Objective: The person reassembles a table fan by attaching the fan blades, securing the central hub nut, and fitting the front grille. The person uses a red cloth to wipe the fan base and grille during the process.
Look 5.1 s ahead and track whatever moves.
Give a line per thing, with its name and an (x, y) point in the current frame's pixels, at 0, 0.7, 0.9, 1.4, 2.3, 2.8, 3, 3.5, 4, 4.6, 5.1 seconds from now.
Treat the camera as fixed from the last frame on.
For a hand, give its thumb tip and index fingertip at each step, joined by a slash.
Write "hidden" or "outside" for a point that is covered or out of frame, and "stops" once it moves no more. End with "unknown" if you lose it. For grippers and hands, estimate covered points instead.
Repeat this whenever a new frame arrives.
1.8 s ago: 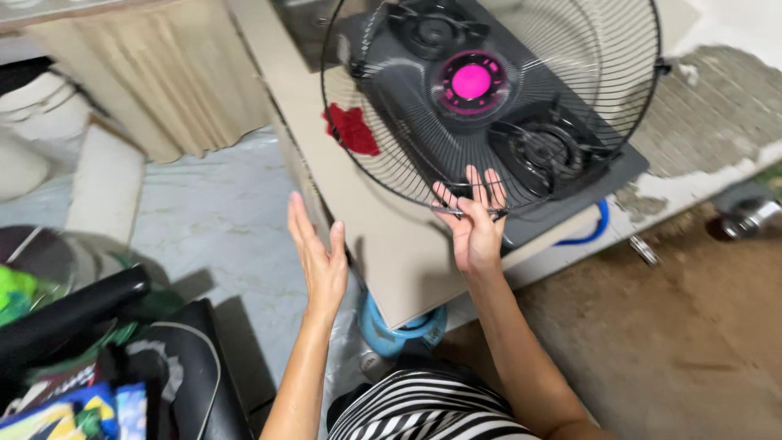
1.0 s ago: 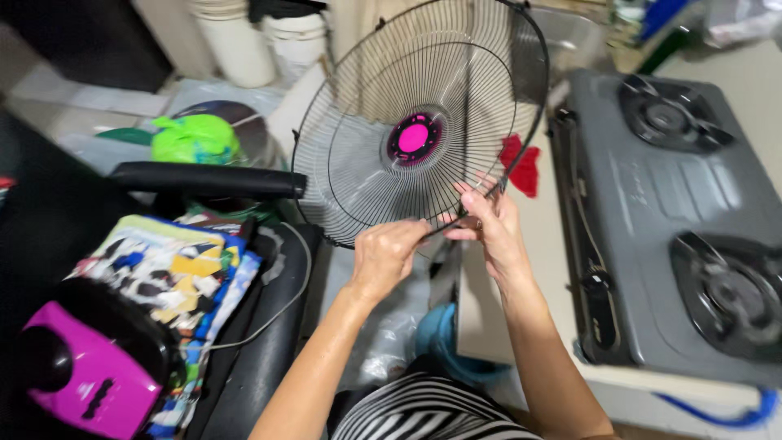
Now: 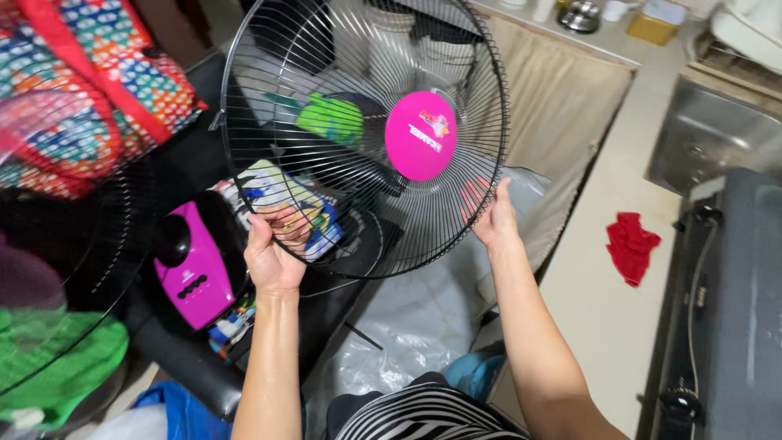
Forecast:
black wire front fan grille with pink badge: (397, 132) (353, 159) (352, 160) (359, 168) (292, 250) (230, 260) (195, 267) (55, 272) outside outside outside
left hand: (247, 216)/(277, 211) (202, 219)/(239, 222) (205, 222)/(243, 226) (205, 230)/(245, 235) (170, 213)/(206, 227) outside outside outside outside outside outside
right hand: (509, 179)/(476, 177) (384, 124)/(401, 90) (369, 135)/(392, 93) (372, 167)/(389, 93) (352, 109)/(367, 123) (345, 67)/(353, 99) (314, 79)/(320, 111) (235, 87)/(248, 123) (180, 71)/(193, 105) (165, 73)/(177, 108) (161, 74)/(165, 105)

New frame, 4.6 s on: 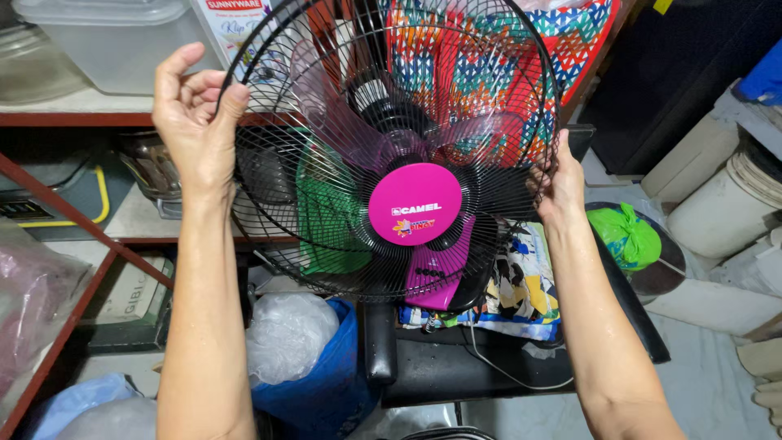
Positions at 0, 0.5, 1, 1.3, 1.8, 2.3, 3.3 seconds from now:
left hand: (248, 85)/(199, 48) (249, 87)/(205, 50) (242, 88)/(206, 58) (255, 97)/(218, 66) (250, 93)/(218, 65) (254, 100)/(228, 74) (253, 97)/(227, 70)
right hand: (570, 131)/(552, 157) (566, 129)/(545, 150) (565, 127)/(540, 145) (562, 123)/(538, 135) (565, 118)/(544, 142) (565, 114)/(542, 131) (560, 118)/(534, 128)

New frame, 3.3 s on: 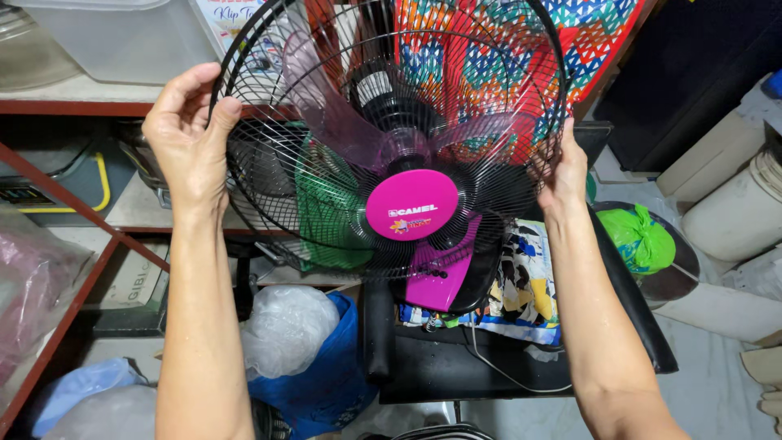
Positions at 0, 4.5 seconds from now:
right hand: (574, 120)/(545, 130) (582, 50)/(568, 80)

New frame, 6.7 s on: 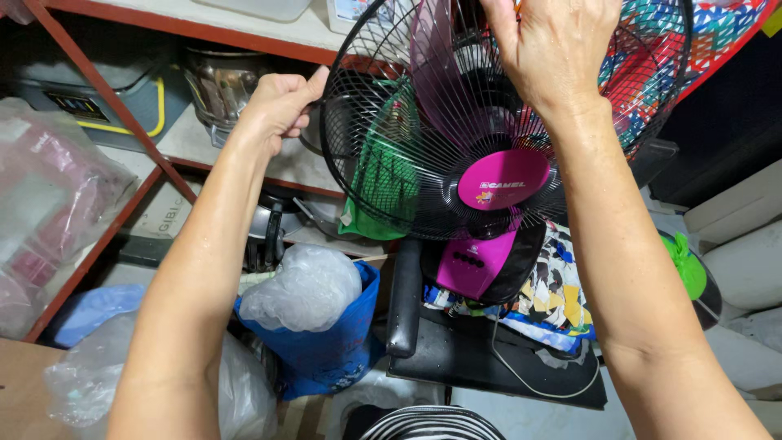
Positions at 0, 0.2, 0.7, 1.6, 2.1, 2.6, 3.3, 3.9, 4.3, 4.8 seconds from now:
black wire front fan grille with pink badge: (501, 128) (500, 129) (495, 130) (480, 149) (471, 149) (476, 148) (477, 145) (482, 141) (479, 137) (476, 139)
left hand: (326, 71)/(306, 105) (322, 92)/(318, 102) (311, 141)/(305, 135) (369, 221)/(365, 213) (376, 228)/(386, 221) (376, 204)/(389, 210) (368, 216)/(373, 215) (383, 218)/(358, 203) (562, 140)/(576, 69) (559, 147)/(579, 73)

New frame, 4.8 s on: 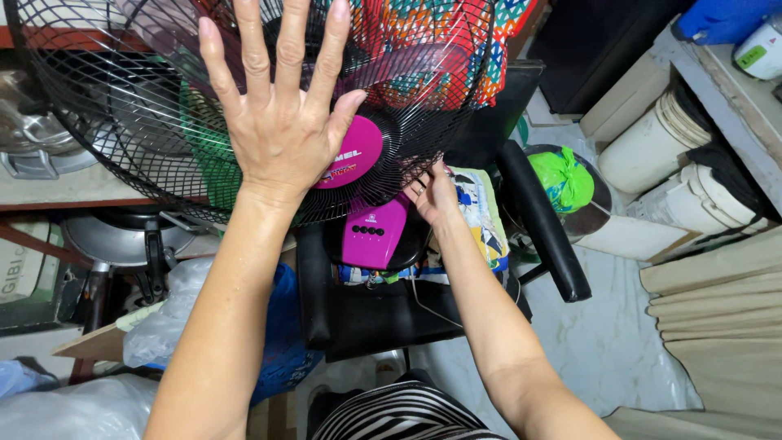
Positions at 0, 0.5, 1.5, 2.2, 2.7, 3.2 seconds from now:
black wire front fan grille with pink badge: (305, 104) (306, 112) (323, 99) (302, 108) (305, 105) (381, 117)
pink and black table fan: (332, 112) (332, 112) (332, 112) (328, 112) (330, 112) (392, 121)
left hand: (364, 101)/(343, 6) (368, 103)/(345, 6) (323, 109)/(283, 26) (89, 167)/(85, 137) (107, 195)/(96, 133) (185, 168)/(146, 114)
right hand: (436, 154)/(415, 158) (409, 182)/(396, 182) (478, 83)/(505, 47) outside unknown

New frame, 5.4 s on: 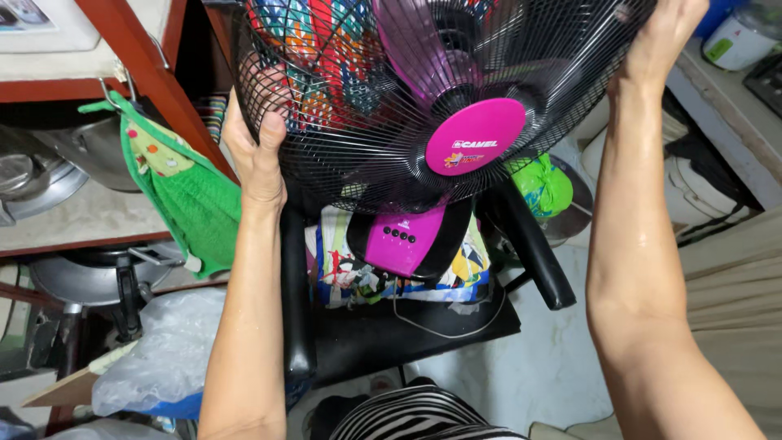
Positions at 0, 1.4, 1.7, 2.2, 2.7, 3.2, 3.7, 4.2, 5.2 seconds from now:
black wire front fan grille with pink badge: (458, 95) (454, 115) (452, 108) (452, 108) (464, 112) (479, 117) (475, 116) (469, 113) (488, 113)
pink and black table fan: (450, 104) (442, 128) (442, 124) (439, 128) (459, 131) (483, 134) (498, 140) (492, 138) (495, 133)
left hand: (278, 117)/(269, 72) (270, 122)/(266, 68) (269, 117)/(268, 71) (266, 120)/(268, 75) (344, 66)/outside (390, 50)/outside (301, 113)/(223, 61) (314, 107)/(230, 53) (359, 112)/(256, 47)

